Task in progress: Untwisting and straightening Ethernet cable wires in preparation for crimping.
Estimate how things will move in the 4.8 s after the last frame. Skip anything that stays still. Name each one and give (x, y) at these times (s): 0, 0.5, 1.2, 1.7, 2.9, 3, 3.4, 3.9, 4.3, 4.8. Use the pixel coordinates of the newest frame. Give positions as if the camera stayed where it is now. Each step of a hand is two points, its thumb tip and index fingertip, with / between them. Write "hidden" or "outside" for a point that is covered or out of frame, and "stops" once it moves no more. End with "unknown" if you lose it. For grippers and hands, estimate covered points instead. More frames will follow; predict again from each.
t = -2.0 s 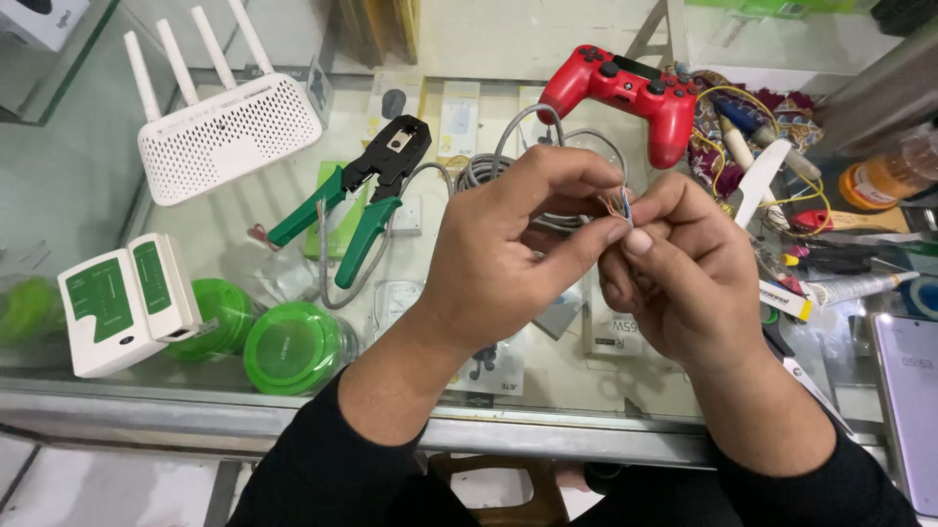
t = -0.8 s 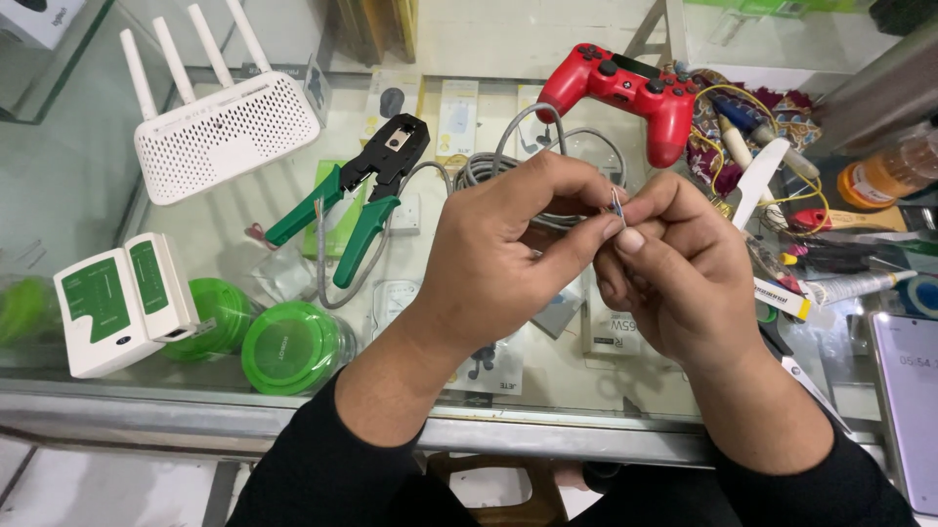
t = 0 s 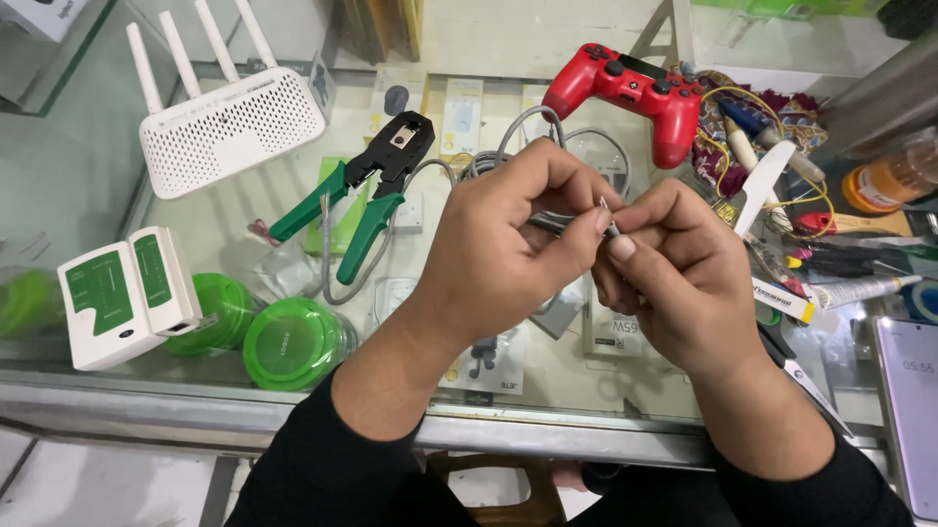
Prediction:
grey Ethernet cable: (610, 225) (629, 219) (628, 215) (632, 215) (631, 208) (627, 210) (619, 216) (589, 234) (580, 241) (634, 209)
left hand: (599, 214)/(582, 219) (602, 219)/(616, 188) (601, 210)/(605, 209) (614, 222)/(616, 204) (581, 196)/(594, 180) (587, 196)/(603, 179) (596, 207)/(598, 206) (575, 221)/(571, 236) (560, 234)/(562, 247) (598, 220)/(613, 174)
right hand: (618, 239)/(627, 234) (635, 237)/(644, 228) (637, 231)/(648, 227) (641, 228)/(649, 224) (636, 219)/(649, 222) (634, 221)/(647, 224) (627, 227)/(637, 230) (600, 243)/(606, 241) (594, 252)/(591, 249) (639, 219)/(647, 215)

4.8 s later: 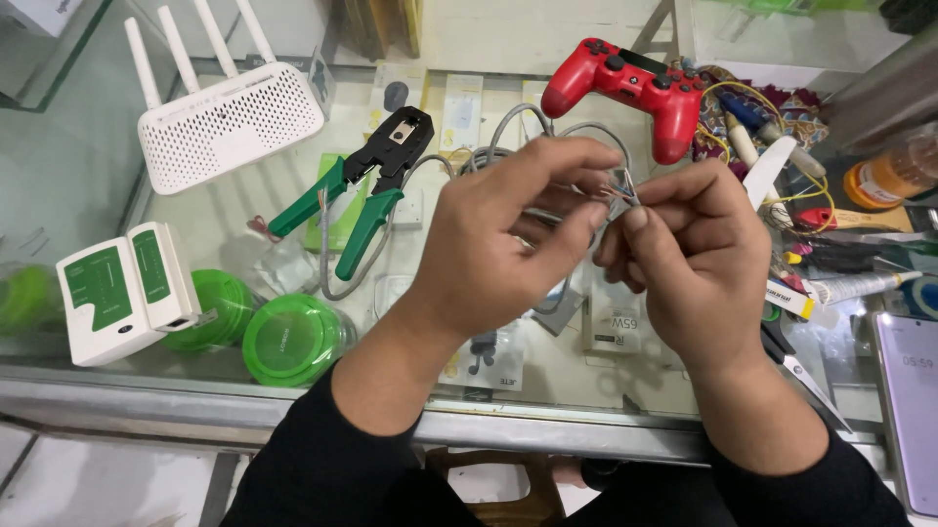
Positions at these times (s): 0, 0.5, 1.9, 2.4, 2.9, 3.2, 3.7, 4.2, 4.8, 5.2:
grey Ethernet cable: (633, 201) (619, 208) (619, 210) (620, 212) (619, 210) (616, 213) (616, 214) (618, 214) (610, 224) (591, 232)
left hand: (597, 211)/(612, 164) (607, 204)/(608, 184) (609, 207)/(604, 180) (605, 212)/(599, 172) (604, 207)/(601, 182) (601, 212)/(600, 186) (600, 220)/(588, 192) (603, 219)/(590, 192) (596, 226)/(577, 204) (569, 224)/(557, 222)
right hand: (639, 211)/(646, 207) (621, 222)/(629, 209) (619, 229)/(630, 207) (623, 232)/(630, 210) (619, 229)/(626, 208) (617, 231)/(625, 209) (616, 233)/(623, 212) (619, 233)/(625, 212) (612, 241)/(620, 221) (595, 249)/(601, 231)

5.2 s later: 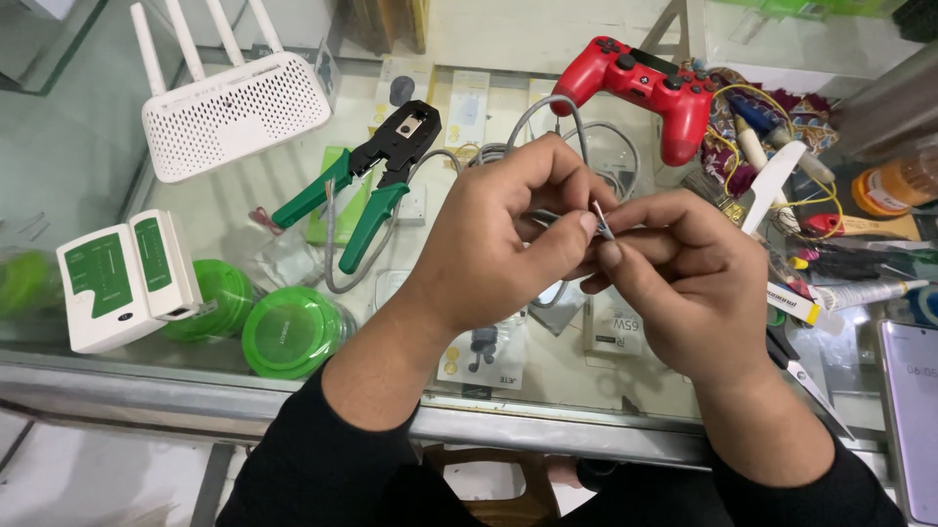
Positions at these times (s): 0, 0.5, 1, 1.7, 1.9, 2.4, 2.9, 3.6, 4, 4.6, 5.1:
grey Ethernet cable: (605, 231) (591, 233) (610, 222) (635, 212) (632, 214) (629, 218) (633, 214) (632, 212) (633, 214) (625, 217) (624, 217)
left hand: (584, 223)/(572, 220) (575, 207)/(573, 222) (569, 208)/(586, 198) (591, 205)/(601, 159) (603, 222)/(610, 176) (606, 211)/(603, 192) (612, 218)/(598, 185) (615, 225)/(597, 167) (615, 218)/(601, 202) (613, 225)/(609, 195) (606, 215)/(600, 206)
right hand: (607, 249)/(614, 231) (593, 253)/(596, 233) (612, 241)/(618, 219) (634, 230)/(638, 211) (636, 234)/(640, 214) (631, 236)/(634, 217) (634, 235)/(639, 216) (636, 232)/(639, 211) (636, 233)/(639, 213) (625, 235)/(628, 218) (623, 235)/(629, 218)

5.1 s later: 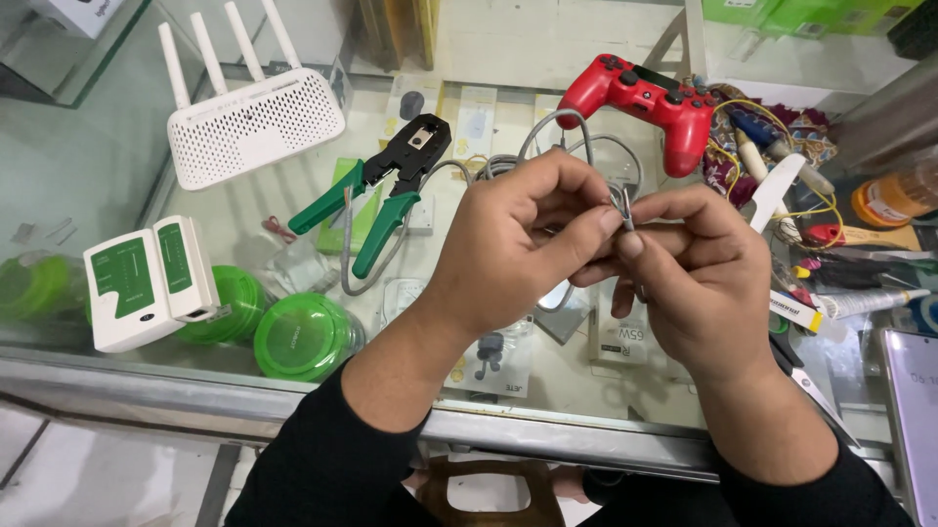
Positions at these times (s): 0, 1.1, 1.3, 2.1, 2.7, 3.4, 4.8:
left hand: (610, 218)/(605, 210) (601, 206)/(618, 186) (595, 201)/(610, 192) (561, 212)/(617, 189) (570, 214)/(623, 195) (591, 208)/(610, 196) (579, 208)/(614, 185)

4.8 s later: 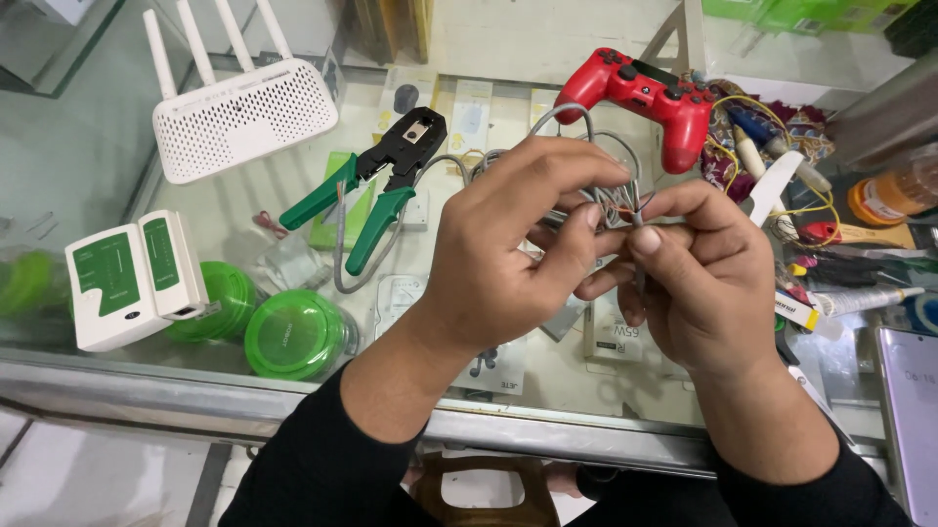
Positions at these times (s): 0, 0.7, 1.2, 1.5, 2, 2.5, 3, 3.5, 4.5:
left hand: (583, 204)/(619, 181) (586, 196)/(599, 203) (585, 225)/(622, 193) (577, 218)/(619, 169) (577, 209)/(621, 190) (594, 203)/(609, 186) (624, 225)/(618, 215) (627, 209)/(623, 218) (618, 207)/(620, 205)
right hand: (641, 236)/(646, 220) (635, 237)/(639, 222) (635, 242)/(639, 227) (633, 241)/(637, 226) (639, 237)/(643, 219) (643, 236)/(651, 220) (628, 237)/(643, 230) (642, 225)/(654, 228) (631, 230)/(611, 249)

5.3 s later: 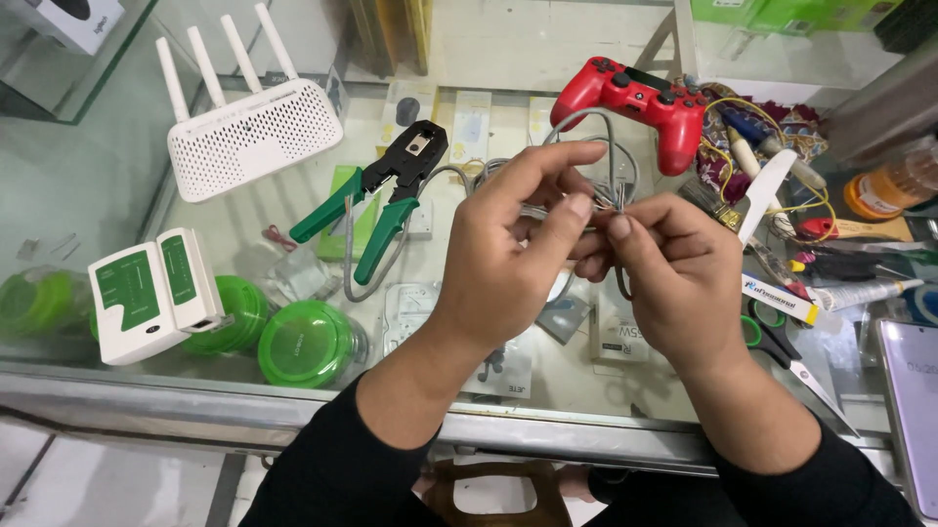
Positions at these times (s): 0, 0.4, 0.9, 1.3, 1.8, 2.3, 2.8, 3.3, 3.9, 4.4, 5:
grey Ethernet cable: (617, 209) (611, 211) (601, 217) (605, 215) (617, 222) (611, 216) (610, 219) (600, 221) (600, 219) (601, 210) (628, 192)
left hand: (577, 203)/(601, 155) (595, 203)/(601, 189) (582, 205)/(586, 200) (581, 203)/(586, 199) (583, 205)/(615, 190) (585, 205)/(598, 194) (585, 211)/(603, 187) (585, 207)/(593, 208) (585, 214)/(591, 211) (582, 203)/(582, 180) (622, 201)/(633, 173)
right hand: (617, 224)/(606, 233) (608, 226)/(606, 241) (601, 235)/(594, 243) (610, 231)/(594, 235) (629, 237)/(607, 235) (612, 232)/(606, 250) (614, 234)/(608, 253) (602, 236)/(596, 251) (600, 236)/(592, 244) (602, 221)/(594, 235) (642, 194)/(620, 196)

